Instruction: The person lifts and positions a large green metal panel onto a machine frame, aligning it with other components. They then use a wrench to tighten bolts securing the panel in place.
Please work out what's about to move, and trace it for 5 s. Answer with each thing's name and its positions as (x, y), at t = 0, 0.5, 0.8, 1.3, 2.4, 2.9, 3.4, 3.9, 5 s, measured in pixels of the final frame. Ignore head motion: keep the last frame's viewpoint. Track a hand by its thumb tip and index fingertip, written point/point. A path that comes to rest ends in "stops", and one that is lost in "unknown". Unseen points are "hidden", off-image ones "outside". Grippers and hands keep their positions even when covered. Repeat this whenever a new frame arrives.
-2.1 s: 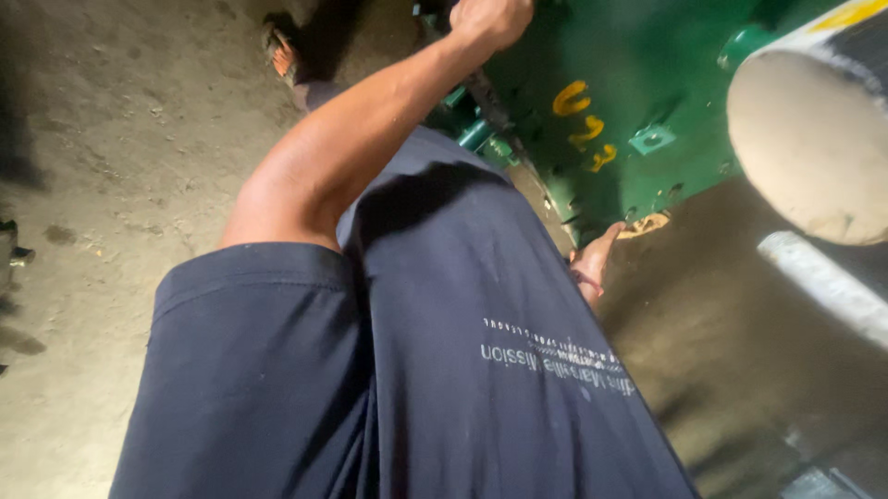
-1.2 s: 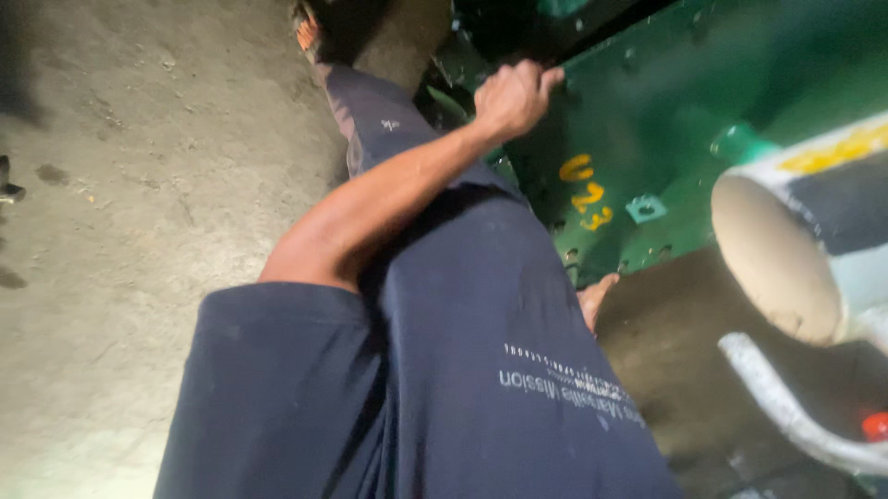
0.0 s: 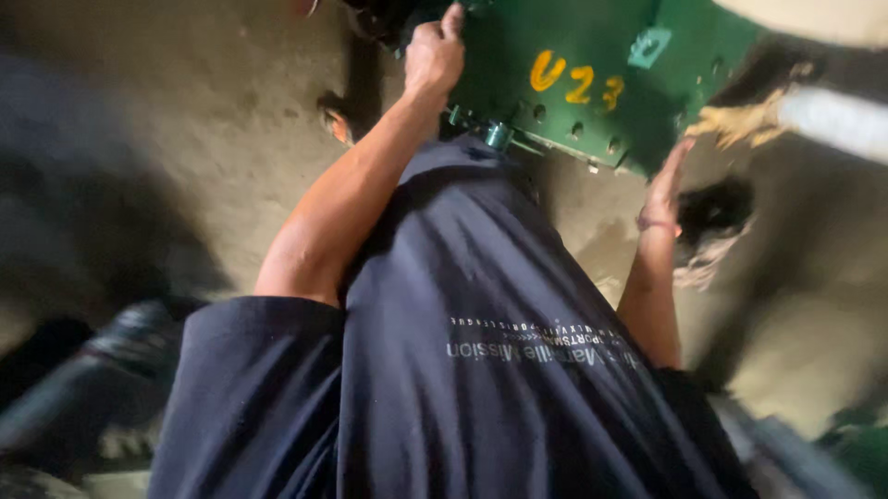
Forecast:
green metal cover panel with white cylindrical tank: (638, 55) (553, 80) (528, 78) (518, 45) outside outside outside outside outside
left hand: (455, 3)/(447, 32) outside/(439, 27) outside/(429, 4) outside outside outside outside stops
right hand: (693, 141)/(683, 148) (550, 151)/(573, 143) (552, 125)/(564, 124) (603, 133)/(617, 132) (579, 117)/(623, 129) (585, 101)/(613, 98) (614, 100)/(617, 101) (595, 110)/(608, 110) (534, 83)/(568, 100)

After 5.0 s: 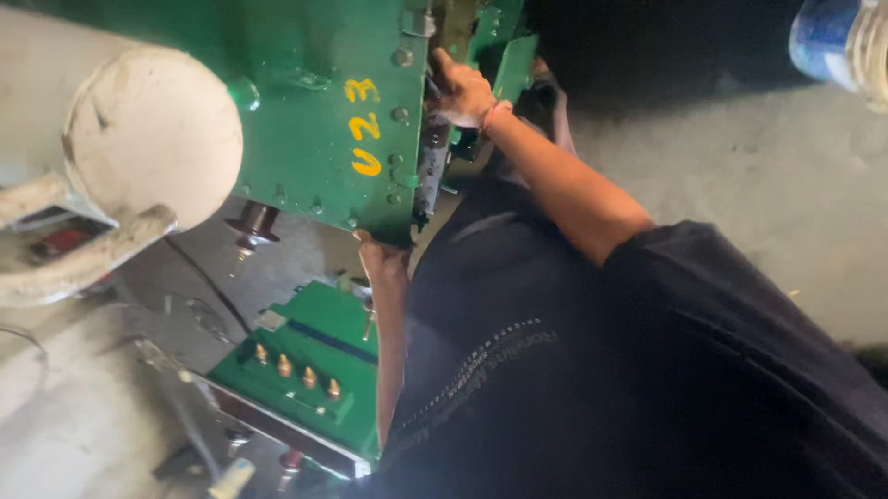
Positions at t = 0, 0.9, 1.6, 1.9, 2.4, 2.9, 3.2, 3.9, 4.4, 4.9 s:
green metal cover panel with white cylindrical tank: (222, 118) (276, 150) (384, 165) (395, 162) (400, 153) (402, 128) (366, 137) (249, 126) (223, 114) (203, 110)
left hand: (360, 222)/(377, 206) (360, 225)/(377, 204) (369, 223)/(385, 204) (369, 223)/(387, 205) (371, 220)/(389, 203) (369, 218)/(391, 202) (369, 220)/(385, 200) (356, 229)/(379, 211) (384, 230)/(385, 235) (351, 226)/(381, 213)
right hand: (419, 84)/(432, 31) (427, 85)/(433, 66) (476, 121)/(461, 106) (486, 105)/(470, 91) (489, 93)/(474, 81) (482, 85)/(472, 73) (464, 106)/(454, 81) (404, 3)/outside outside (416, 55)/(406, 17)

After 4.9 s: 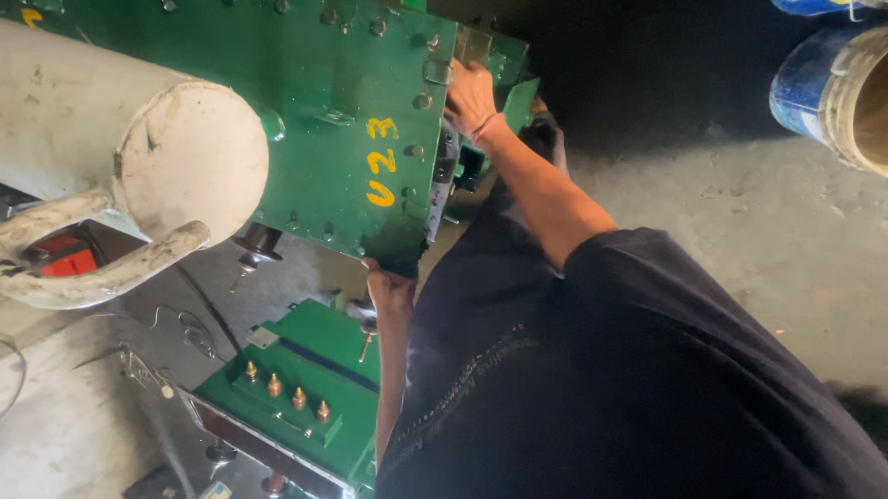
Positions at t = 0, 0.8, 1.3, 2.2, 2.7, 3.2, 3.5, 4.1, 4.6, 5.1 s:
green metal cover panel with white cylindrical tank: (236, 139) (220, 128) (218, 128) (221, 122) (211, 117) (213, 128) (218, 119) (216, 114) stops
left hand: (361, 249)/(390, 238) (410, 278)/(404, 280) (405, 273)/(405, 282) (372, 248)/(392, 241) (415, 278)/(404, 264) (410, 276)/(403, 270) (405, 281)/(408, 292) (402, 281)/(388, 275) (390, 288)/(376, 280) (402, 285)/(388, 275)
right hand: (430, 98)/(424, 66) (416, 94)/(425, 65) (423, 81)/(430, 56) (426, 85)/(449, 51) (423, 69)/(421, 51) (422, 91)/(431, 65) (424, 93)/(438, 53) (431, 85)/(452, 60) (429, 103)/(437, 60) (486, 123)/(493, 96)

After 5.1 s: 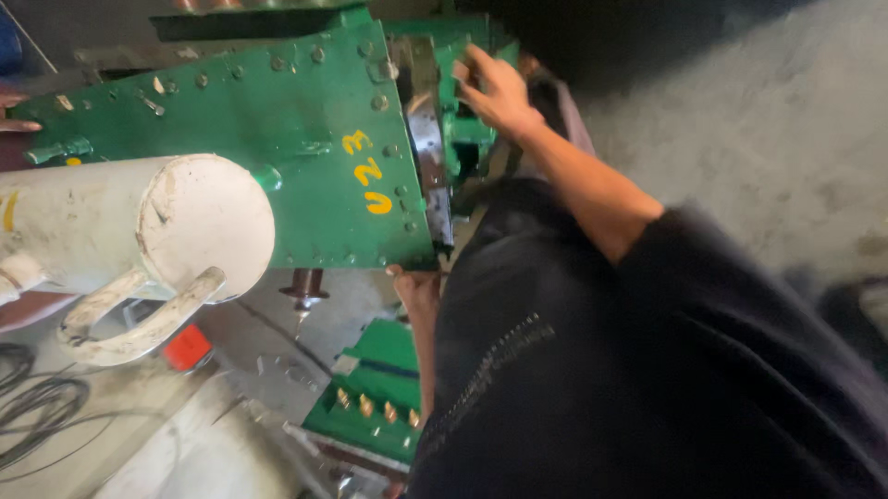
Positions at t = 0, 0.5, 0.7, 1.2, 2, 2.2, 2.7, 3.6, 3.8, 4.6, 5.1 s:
green metal cover panel with white cylindrical tank: (222, 166) (244, 186) (287, 176) (336, 183) (314, 284) (305, 265) (202, 267) (132, 308) (126, 308) (134, 359) (164, 389)
left hand: (431, 276)/(415, 270) (395, 255)/(411, 233) (406, 261)/(417, 239) (409, 284)/(422, 263) (376, 346)/(395, 329) (361, 346)/(380, 335) (324, 349)/(338, 339) (257, 348)/(274, 340) (247, 347)/(262, 338) (241, 380)/(254, 371) (254, 404)/(265, 395)
right hand: (459, 97)/(458, 68) (355, 6)/outside (320, 56)/(345, 8) (354, 84)/(385, 11) (357, 214)/(398, 194) (359, 239)/(372, 220) (312, 232)/(348, 210) (215, 259)/(242, 234) (205, 265)/(230, 246) (181, 307)/(204, 288) (188, 333)/(208, 317)

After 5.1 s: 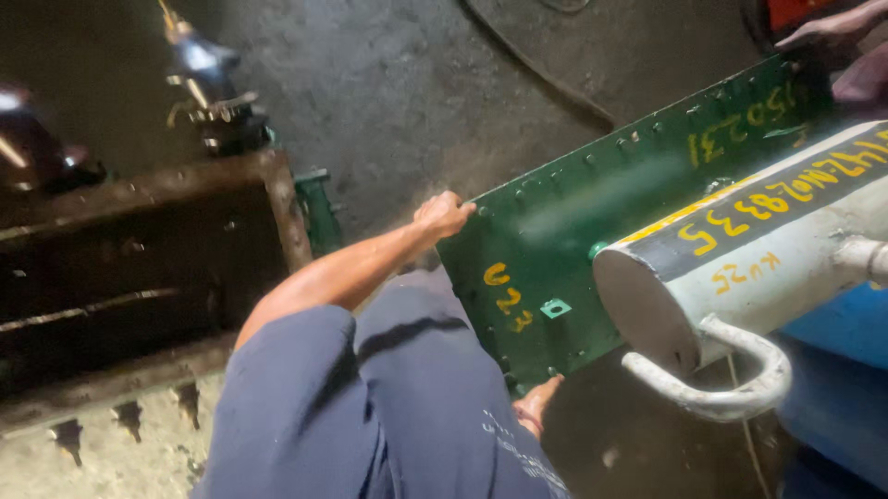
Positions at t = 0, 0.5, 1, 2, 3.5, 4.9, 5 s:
green metal cover panel with white cylindrical tank: (687, 229) (709, 79) outside outside outside outside outside
left hand: (475, 208)/(461, 212) (488, 114)/(477, 130) outside outside outside outside outside
right hand: (574, 386)/(550, 376) (619, 263)/(591, 267) (601, 80)/(574, 101) outside outside outside outside

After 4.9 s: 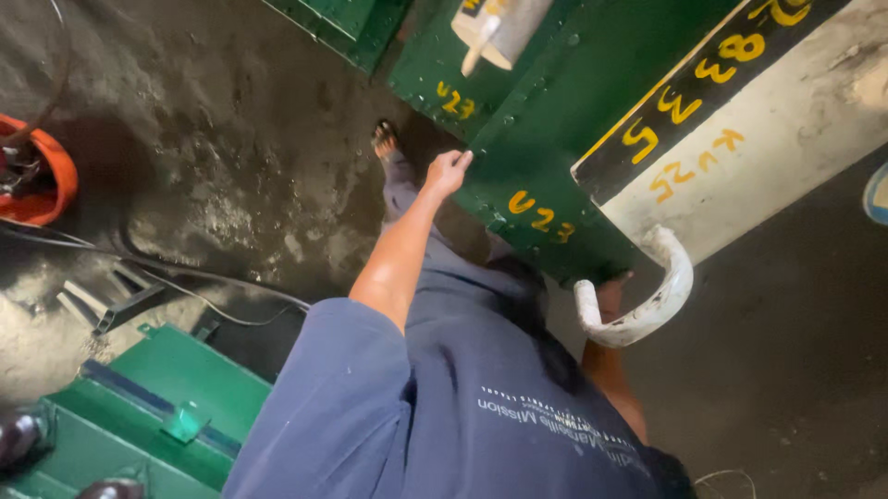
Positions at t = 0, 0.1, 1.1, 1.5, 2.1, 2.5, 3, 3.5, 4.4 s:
green metal cover panel with white cylindrical tank: (673, 125) (645, 96) outside outside outside outside outside outside outside
left hand: (476, 146)/(467, 156) (458, 131)/(453, 140) outside/(314, 6) (314, 4)/(313, 14) (312, 9)/(308, 18) outside (375, 16)/(376, 22) (432, 36)/(426, 31) (447, 93)/(440, 87)
right hand: (616, 261)/(601, 269) (592, 245)/(583, 254) (405, 59)/(415, 73) (401, 46)/(410, 54) outside (420, 35)/(391, 47) (415, 87)/(428, 116) (510, 226)/(513, 242) (549, 240)/(553, 251)

